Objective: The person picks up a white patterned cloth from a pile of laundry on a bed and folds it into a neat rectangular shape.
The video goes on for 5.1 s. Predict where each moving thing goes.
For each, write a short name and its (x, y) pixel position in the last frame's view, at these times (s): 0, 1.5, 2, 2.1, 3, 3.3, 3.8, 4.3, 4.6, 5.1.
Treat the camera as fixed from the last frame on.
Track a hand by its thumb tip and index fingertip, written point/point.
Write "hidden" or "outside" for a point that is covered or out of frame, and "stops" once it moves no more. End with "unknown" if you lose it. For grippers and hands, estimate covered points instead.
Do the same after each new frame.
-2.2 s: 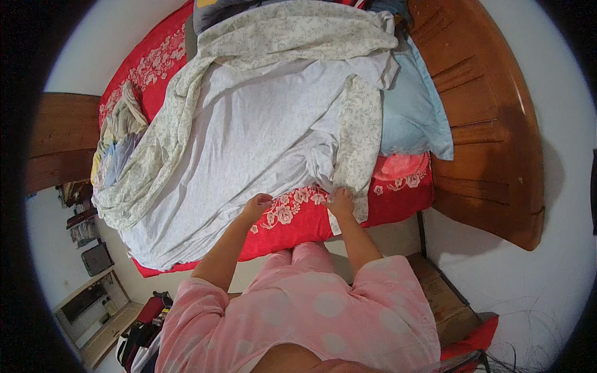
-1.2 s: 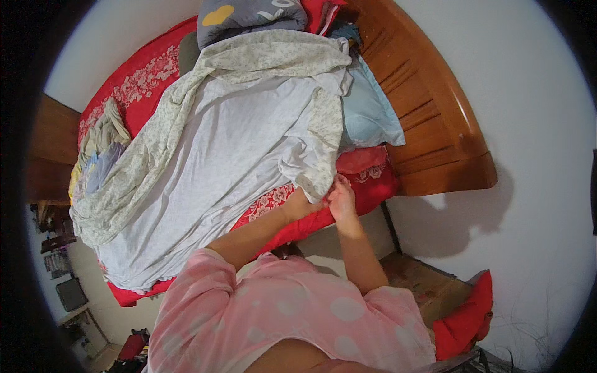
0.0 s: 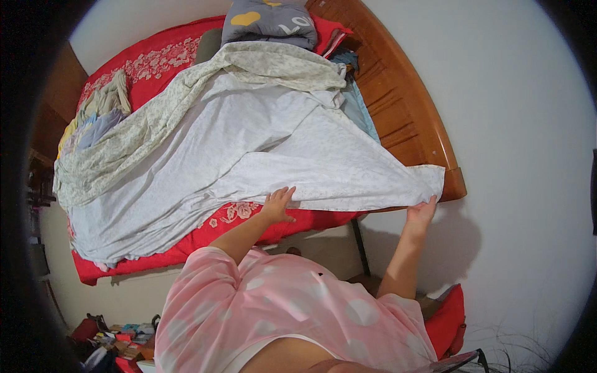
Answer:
white floral-patterned sheet: (233, 145) (276, 154) (248, 157) (245, 156) (250, 166) (240, 151) (236, 128) (248, 120) (254, 116) (250, 111)
left hand: (293, 220)/(293, 189) (337, 197)/(341, 193) (255, 226)/(252, 222) (254, 235)/(251, 233) (250, 240)/(247, 239) (221, 210)/(219, 209) (206, 147)/(201, 141) (304, 154)/(301, 143) (303, 158)/(302, 155) (300, 155)/(299, 153)
right hand: (437, 194)/(427, 185) (449, 195)/(440, 190) (436, 208)/(430, 205) (433, 213)/(428, 210) (437, 234)/(434, 234) (427, 196)/(424, 195) (383, 141)/(379, 141) (317, 141)/(313, 146) (345, 109)/(344, 112) (327, 90)/(327, 92)

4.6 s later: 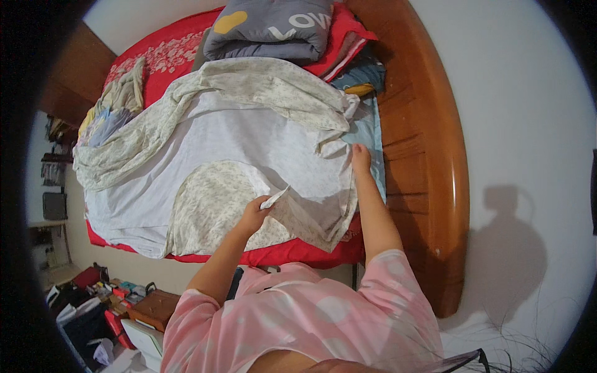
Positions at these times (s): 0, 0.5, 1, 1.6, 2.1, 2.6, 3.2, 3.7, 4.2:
white floral-patterned sheet: (229, 149) (227, 141) (234, 141) (236, 141) (237, 146) (248, 150) (241, 153) (257, 170) (292, 174)
left hand: (271, 209)/(273, 204) (268, 205)/(270, 201) (286, 189)/(287, 187) (291, 190)/(294, 187) (288, 191)/(291, 186) (293, 184)/(296, 180) (282, 190)/(285, 184) (296, 138)/(292, 131) (347, 108)/(346, 105)
right hand: (351, 145)/(352, 146) (340, 111)/(341, 113) (358, 130)/(361, 132) (353, 140)/(350, 138) (357, 167)/(365, 168) (380, 200)/(381, 198) (326, 218)/(327, 216) (387, 251)/(388, 242) (378, 255)/(381, 252)

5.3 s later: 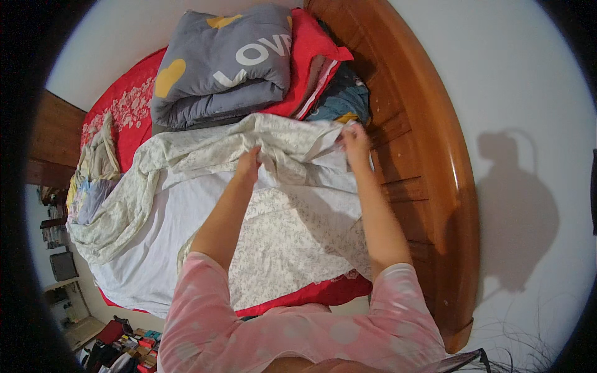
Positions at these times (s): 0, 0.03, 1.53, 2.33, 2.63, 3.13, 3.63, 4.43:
white floral-patterned sheet: (257, 205) (252, 206) (230, 194) (234, 188) (221, 191) (238, 197) (235, 217) (198, 228)
left hand: (252, 145)/(252, 146) (251, 136)/(252, 136) (284, 194)/(290, 181) (268, 189)/(268, 189) (264, 163)/(263, 160) (281, 249)/(278, 236) (272, 274)/(272, 270) (227, 301)/(224, 296)
right hand: (338, 131)/(338, 131) (345, 123)/(345, 122) (368, 157)/(369, 145) (366, 201)/(366, 194) (375, 163)/(376, 162) (364, 261)/(366, 257) (373, 265)/(374, 258) (316, 271)/(317, 259)

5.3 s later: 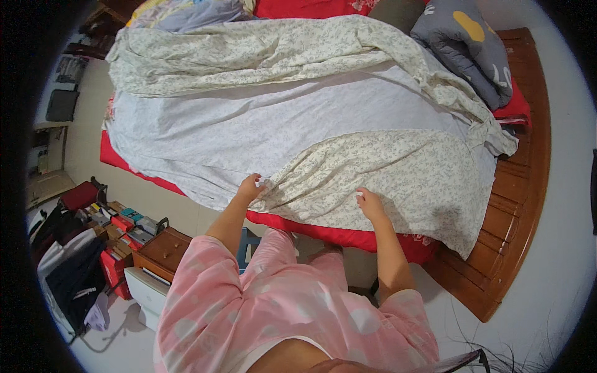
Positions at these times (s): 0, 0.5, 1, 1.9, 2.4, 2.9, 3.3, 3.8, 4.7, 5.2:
white floral-patterned sheet: (294, 121) (275, 120) (293, 109) (329, 113) (331, 111) (282, 109) (237, 107) (181, 122) (168, 105) (132, 125)
left hand: (265, 188)/(260, 178) (265, 216)/(268, 206) (214, 127)/(213, 121) (269, 191)/(269, 178) (272, 191)/(271, 178) (238, 180)/(229, 166) (183, 177)/(181, 180) (155, 168)/(162, 166) (107, 162)/(106, 168) (80, 177)/(75, 179)
right hand: (360, 197)/(359, 191) (334, 164)/(321, 149) (388, 135)/(390, 137) (409, 139)/(412, 133) (422, 139)/(429, 134) (341, 155)/(343, 145) (260, 165)/(261, 157) (166, 176)/(157, 162) (161, 144)/(165, 142) (158, 147)/(165, 151)

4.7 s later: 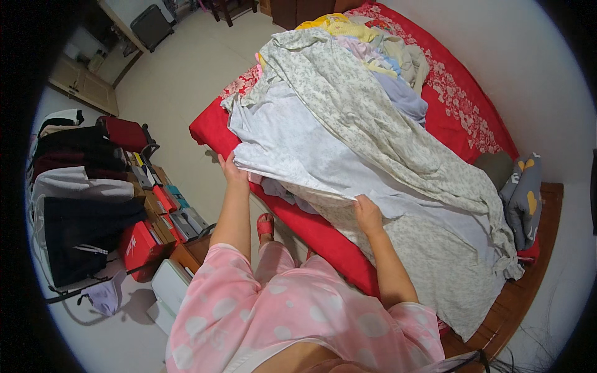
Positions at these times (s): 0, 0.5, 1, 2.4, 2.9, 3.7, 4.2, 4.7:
white floral-patterned sheet: (359, 163) (305, 148) (314, 136) (255, 90) (287, 87) (297, 74) (299, 71) (308, 124)
left hand: (232, 153)/(218, 153) (174, 136)/(162, 130) (203, 120)/(201, 111) (201, 99)/(201, 99) (214, 101)/(214, 97) (265, 69)/(263, 62) (251, 37)/(246, 37) (227, 123)/(224, 120)
right hand: (357, 202)/(358, 201) (338, 196)/(340, 202) (349, 181)/(348, 188) (245, 52)/(250, 46) (265, 65)/(271, 52) (334, 21)/(336, 22) (320, 41)/(327, 31) (282, 75)/(283, 71)

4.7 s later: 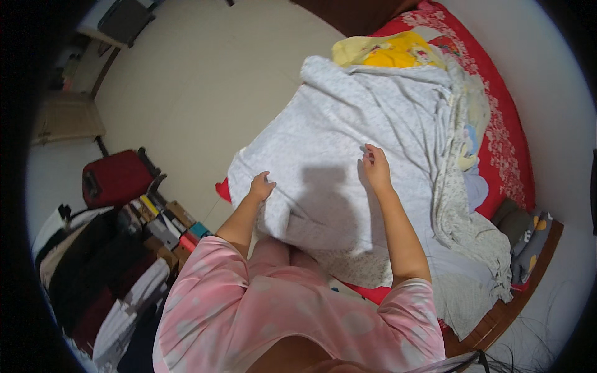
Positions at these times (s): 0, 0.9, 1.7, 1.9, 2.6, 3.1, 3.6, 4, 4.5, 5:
white floral-patterned sheet: (373, 191) (358, 218) (365, 210) (371, 188) (363, 160) (360, 188) (382, 209) (372, 185) (368, 181) (363, 162)
left hand: (271, 184)/(264, 175) (208, 220)/(210, 220) (205, 191)/(207, 189) (217, 150)/(219, 150) (229, 182)/(223, 176) (202, 178)/(201, 180) (183, 170)/(183, 173) (185, 172)/(184, 172) (230, 196)/(230, 188) (253, 210)/(251, 198)
right hand: (363, 157)/(363, 146) (307, 259)/(307, 232) (367, 224)/(370, 228) (385, 170)/(387, 178) (347, 186)/(346, 176) (299, 248)/(307, 236) (321, 268)/(321, 262) (305, 261)/(305, 251) (295, 203)/(297, 198) (305, 113)/(310, 106)

